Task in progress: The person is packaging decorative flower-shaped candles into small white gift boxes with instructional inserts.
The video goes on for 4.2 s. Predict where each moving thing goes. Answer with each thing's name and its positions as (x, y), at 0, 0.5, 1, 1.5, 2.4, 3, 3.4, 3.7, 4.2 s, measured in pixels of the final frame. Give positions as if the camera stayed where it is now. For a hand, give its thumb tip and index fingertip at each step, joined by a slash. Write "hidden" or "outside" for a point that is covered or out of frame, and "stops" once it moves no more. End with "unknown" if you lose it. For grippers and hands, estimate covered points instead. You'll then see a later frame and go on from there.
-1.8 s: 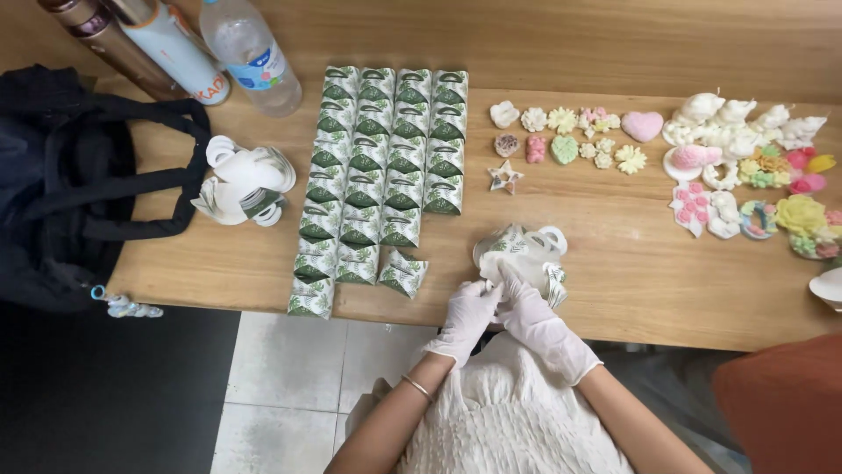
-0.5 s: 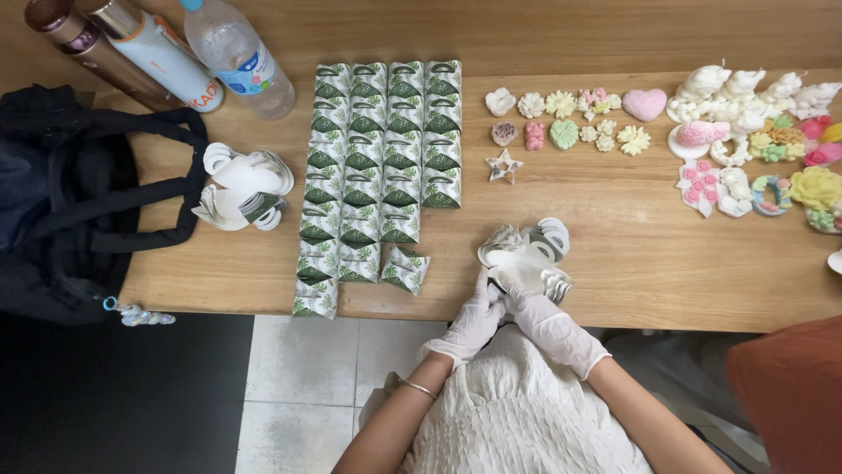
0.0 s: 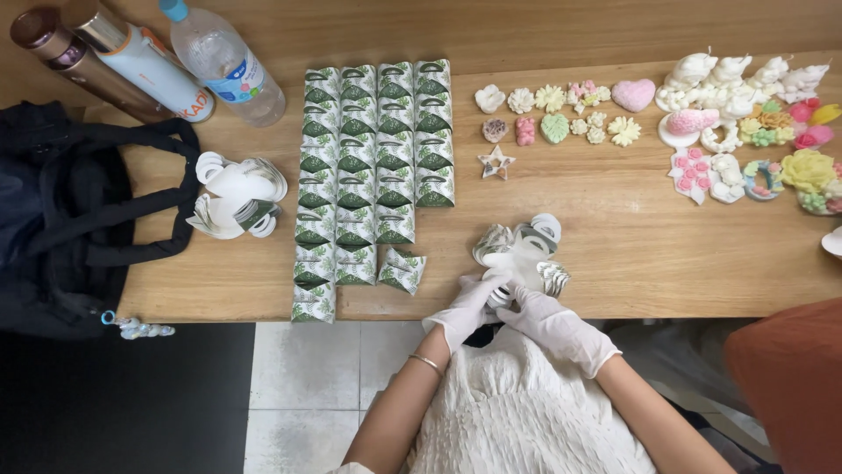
stack of flat unfolded gift boxes: (521, 259) (499, 261) (239, 250) (226, 288) (226, 278) stops
green leaf-print gift box: (435, 188) (435, 188) (435, 188) (435, 188) (443, 190) (502, 241) (507, 270) (505, 268) (512, 272)
left hand: (504, 275)/(493, 274) (469, 297)/(463, 275) (232, 291)/(220, 280) (224, 314)/(226, 314) (432, 201)/(436, 171) (496, 244)/(495, 227) (510, 285)/(502, 243) (508, 296)/(498, 247) (510, 300)/(511, 253)
right hand: (499, 311)/(499, 295) (581, 285)/(563, 282) unknown

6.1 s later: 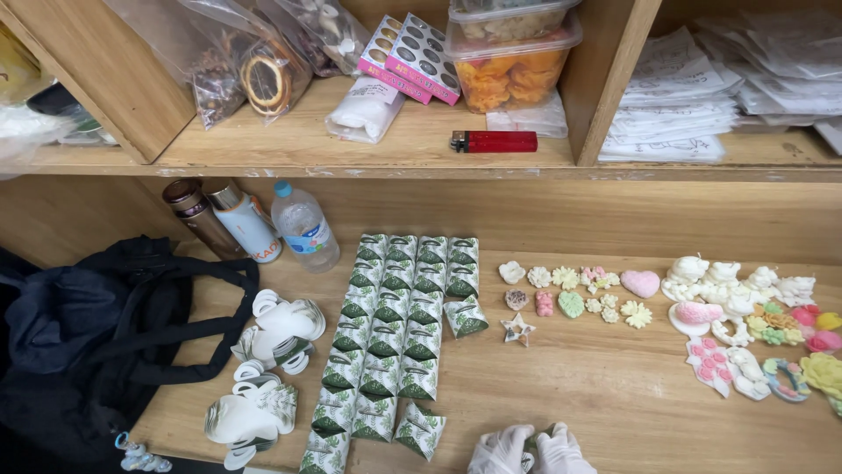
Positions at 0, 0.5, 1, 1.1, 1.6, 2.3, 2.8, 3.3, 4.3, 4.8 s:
green leaf-print gift box: (533, 452) (544, 438) (549, 435) (546, 432) (555, 429) (556, 419) (552, 435) (582, 451) stops
small printed plastic bag: hidden hidden hidden hidden hidden hidden (545, 417) (574, 394) (585, 380) (562, 400)
left hand: (531, 458)/(528, 436) outside/(544, 460) (545, 469)/(538, 430) (541, 468)/(538, 423) (540, 455)/(517, 402) outside/(511, 394) (518, 454)/(497, 388) (541, 406)/(525, 361) (547, 413)/(529, 357) (529, 392)/(537, 388)

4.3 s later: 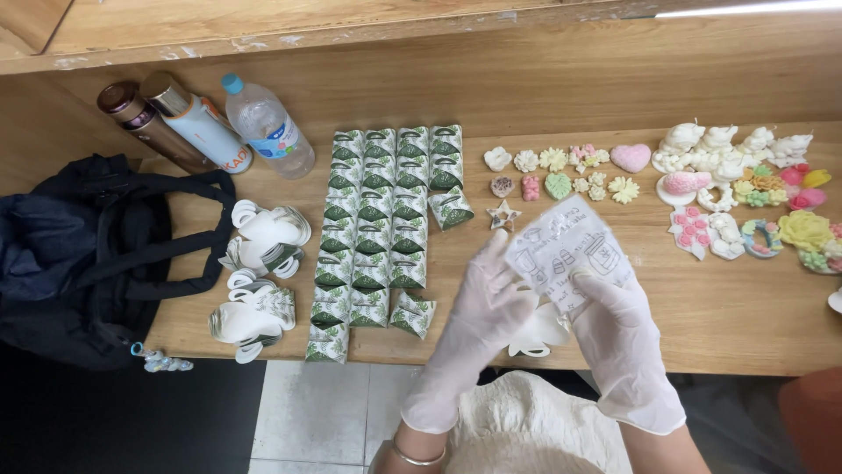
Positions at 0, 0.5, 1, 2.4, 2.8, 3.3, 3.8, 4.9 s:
small printed plastic bag: (566, 254) (544, 279) (547, 317) (542, 326) (549, 300) (521, 328) (496, 301) (520, 351)
left hand: (523, 292)/(505, 239) (508, 274)/(518, 270) (537, 305)/(523, 304) (527, 318)/(531, 295) (490, 276)/(529, 280) (498, 282)/(520, 276) (437, 266)/(442, 220) (531, 382)/(530, 301)
right hand: (580, 273)/(577, 229) (576, 272)/(567, 259) (554, 261)/(570, 298) (575, 273)/(571, 279) (568, 286)/(565, 266) (550, 316)/(526, 293) (550, 340)/(553, 319) (539, 343)/(500, 315)

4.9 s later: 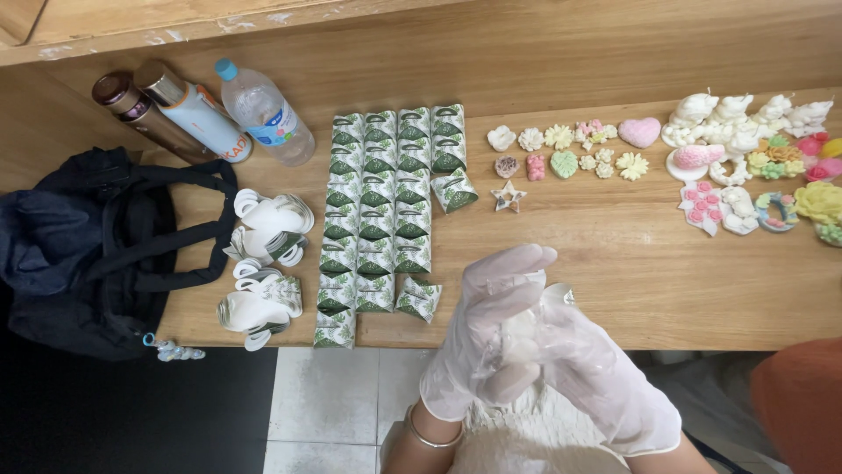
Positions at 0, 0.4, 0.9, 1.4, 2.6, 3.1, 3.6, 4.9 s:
small printed plastic bag: (518, 340) (496, 311) (474, 336) (499, 292) (502, 312) (508, 307) (494, 309) (503, 330)
white bear-shaped candle: (524, 337) (558, 327) (556, 262) (552, 265) (559, 270) (573, 268) (529, 268) (534, 276)
left hand: (529, 372)/(528, 289) (486, 329)/(470, 265) (488, 292)/(484, 260) (552, 312)/(525, 240) (533, 301)/(525, 255) (550, 303)/(535, 248) (505, 273)/(497, 234) (500, 267)/(509, 257)
right hand: (539, 331)/(499, 302) (574, 286)/(537, 272) (595, 250)/(548, 225) (594, 252)/(548, 230) (588, 286)/(567, 232) (567, 285)/(592, 244) (554, 308)/(544, 260) (545, 308)/(561, 289)

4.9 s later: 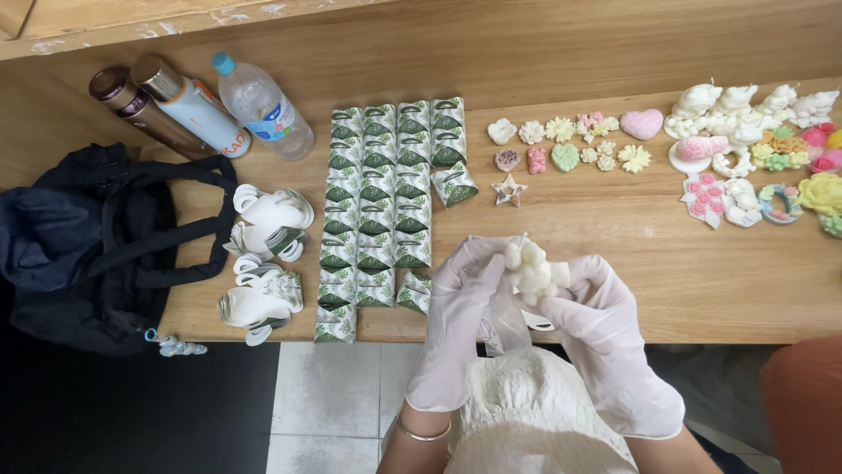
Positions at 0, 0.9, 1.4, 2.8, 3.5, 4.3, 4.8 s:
small printed plastic bag: (504, 323) (520, 350) hidden (532, 350) (519, 295) (530, 365) (526, 360)
white bear-shaped candle: (535, 269) (573, 250) (599, 244) (571, 264) (569, 267) (575, 256) (565, 268)
left hand: (501, 259)/(510, 249) (551, 295)/(553, 243) (573, 312)/(588, 247) (566, 287)/(553, 269) (569, 280)/(550, 276) (573, 292)/(558, 249) (558, 288)/(556, 261)
right hand: (546, 301)/(562, 281) (598, 273)/(556, 247) (619, 265)/(589, 225) (592, 280)/(564, 255) (579, 287)/(555, 255) (554, 287)/(585, 228) (567, 301)/(576, 244)

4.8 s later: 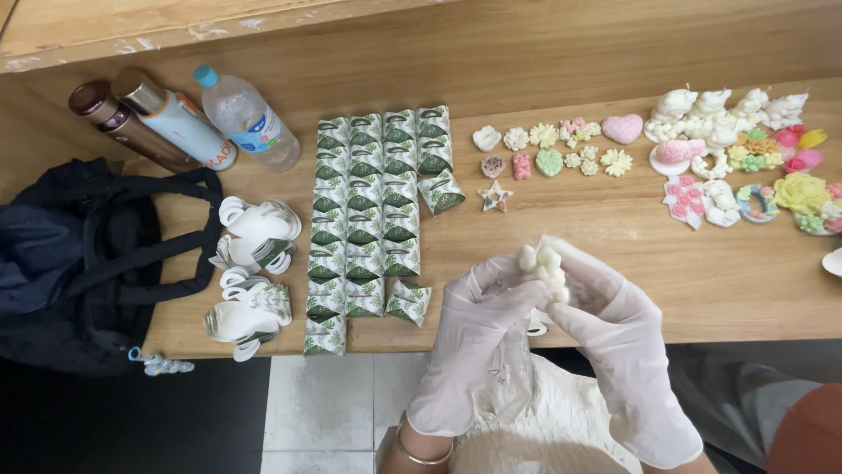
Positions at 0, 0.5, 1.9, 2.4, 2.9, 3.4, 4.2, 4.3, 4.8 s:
small printed plastic bag: (510, 366) (504, 337) (462, 365) (497, 312) (521, 306) (518, 296) (522, 294) (522, 290) (493, 277)
white bear-shaped candle: (545, 273) (558, 252) (533, 205) (522, 188) stops
left hand: (539, 293)/(537, 266) (529, 298)/(519, 271) (473, 314)/(477, 308) (475, 281)/(484, 239) (472, 266)/(479, 239) (480, 276)/(486, 274) (510, 288)/(491, 258) (506, 289)/(487, 260) (476, 277)/(457, 252)
right hand: (549, 306)/(556, 249) (562, 263)/(557, 249) (530, 212)/(541, 212) (522, 239)/(506, 238) (526, 264)/(521, 267) (540, 268)/(539, 245) (552, 259)/(549, 252) (553, 257)/(551, 250) (520, 313)/(533, 237)

